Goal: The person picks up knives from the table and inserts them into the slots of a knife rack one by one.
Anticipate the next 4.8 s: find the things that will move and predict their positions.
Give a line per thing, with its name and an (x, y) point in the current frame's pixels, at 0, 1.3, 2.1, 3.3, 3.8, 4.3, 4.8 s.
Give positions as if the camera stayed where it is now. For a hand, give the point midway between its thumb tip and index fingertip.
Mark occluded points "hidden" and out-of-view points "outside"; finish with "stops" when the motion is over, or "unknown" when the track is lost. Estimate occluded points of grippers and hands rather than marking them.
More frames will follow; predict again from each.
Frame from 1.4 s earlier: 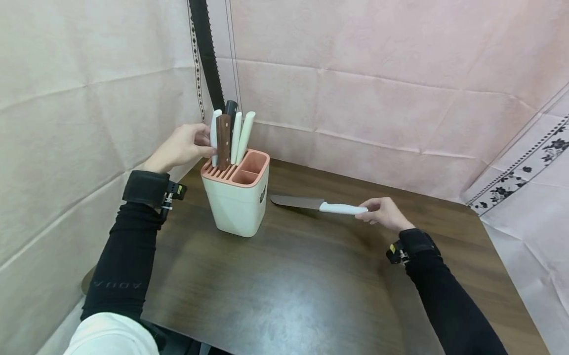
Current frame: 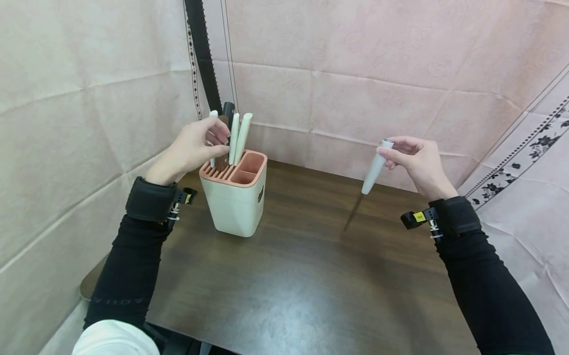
white-handled broad-blade knife: (365, 190) (346, 187) (337, 183) (319, 179) (314, 178) (308, 178) (305, 178)
left hand: (226, 143) (266, 163) (273, 165) (279, 167) (280, 167) (284, 168) (288, 170)
right hand: (382, 148) (360, 142) (348, 137) (328, 132) (322, 131) (317, 130) (313, 129)

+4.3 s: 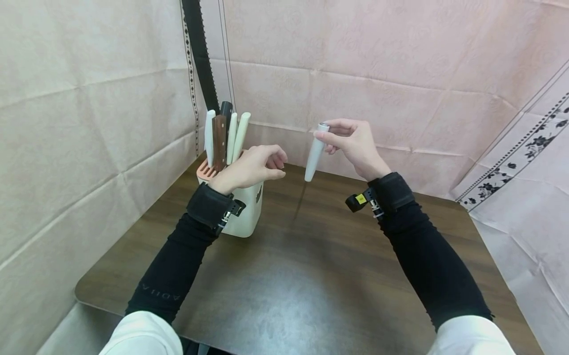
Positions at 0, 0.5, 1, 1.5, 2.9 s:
white-handled broad-blade knife: (308, 178) (305, 179) (301, 178) (304, 174) (268, 129)
left hand: (283, 169) (287, 170) (300, 175) (306, 168) (268, 119)
right hand: (317, 130) (313, 129) (310, 128) (314, 124) (340, 151)

